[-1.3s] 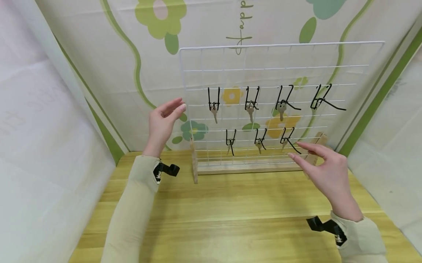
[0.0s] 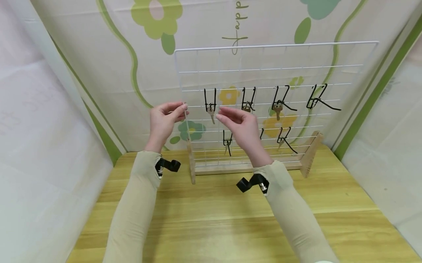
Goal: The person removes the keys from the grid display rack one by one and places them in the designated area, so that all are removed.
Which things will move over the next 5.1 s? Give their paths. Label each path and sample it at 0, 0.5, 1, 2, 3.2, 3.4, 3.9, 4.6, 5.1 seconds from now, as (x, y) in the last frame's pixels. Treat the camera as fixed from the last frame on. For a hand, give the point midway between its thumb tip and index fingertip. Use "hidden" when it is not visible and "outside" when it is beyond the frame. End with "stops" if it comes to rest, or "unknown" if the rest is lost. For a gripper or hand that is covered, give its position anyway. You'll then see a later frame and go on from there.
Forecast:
silver key: (211, 113) (211, 115) (210, 115) (215, 117) (221, 169) (222, 181) (219, 196) (217, 201) (216, 202)
right hand: (218, 112) (211, 109) (211, 106) (216, 110) (224, 163) (223, 174) (219, 191) (215, 196) (213, 195)

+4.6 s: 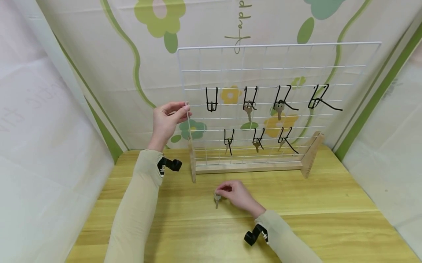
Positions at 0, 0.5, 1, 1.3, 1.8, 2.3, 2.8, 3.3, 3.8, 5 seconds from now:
right hand: (215, 194) (213, 194) (212, 194) (212, 193) (217, 182) (234, 160) (252, 136) (256, 113) (251, 109) (253, 105)

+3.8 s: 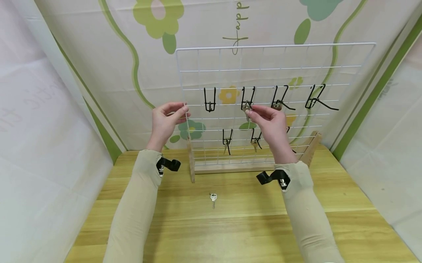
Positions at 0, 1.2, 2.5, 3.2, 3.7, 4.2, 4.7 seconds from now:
silver key: (248, 113) (246, 112) (256, 119) (258, 132) (253, 151) (248, 170) (238, 189)
right hand: (249, 109) (251, 105) (261, 109) (263, 122) (257, 145) (251, 164) (239, 184)

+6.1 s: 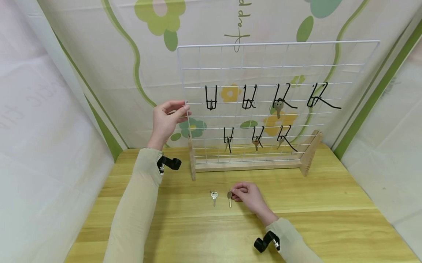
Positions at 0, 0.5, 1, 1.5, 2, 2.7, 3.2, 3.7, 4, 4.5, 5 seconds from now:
silver key: (279, 108) (279, 108) (279, 108) (279, 108) (279, 108) (279, 108) (279, 108) (278, 109) (278, 110) (277, 110) (287, 112)
right hand: (232, 191) (232, 193) (232, 193) (238, 182) (263, 153) (294, 113) (287, 104) (285, 102) (282, 102) (282, 101) (292, 103)

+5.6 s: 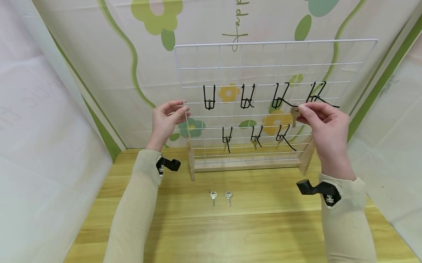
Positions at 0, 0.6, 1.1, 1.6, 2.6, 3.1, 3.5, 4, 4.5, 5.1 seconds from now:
silver key: (295, 115) (297, 125) (274, 155) (256, 185) (243, 195) stops
right hand: (303, 106) (304, 120) (279, 150) (258, 180) (245, 189) (245, 191) (246, 191) (251, 180) (280, 152) (322, 109)

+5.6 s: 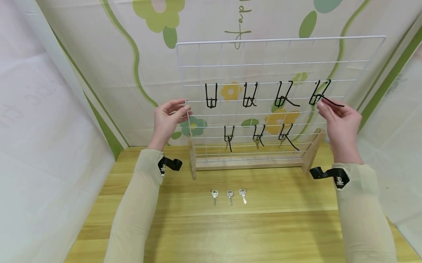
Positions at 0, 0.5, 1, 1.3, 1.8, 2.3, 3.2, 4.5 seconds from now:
silver key: (313, 106) (315, 106) (316, 106) (319, 107) (324, 111) (329, 116) (337, 122) (273, 173)
right hand: (324, 101) (324, 97) (324, 96) (327, 97) (334, 100) (342, 105) (354, 110) (280, 166)

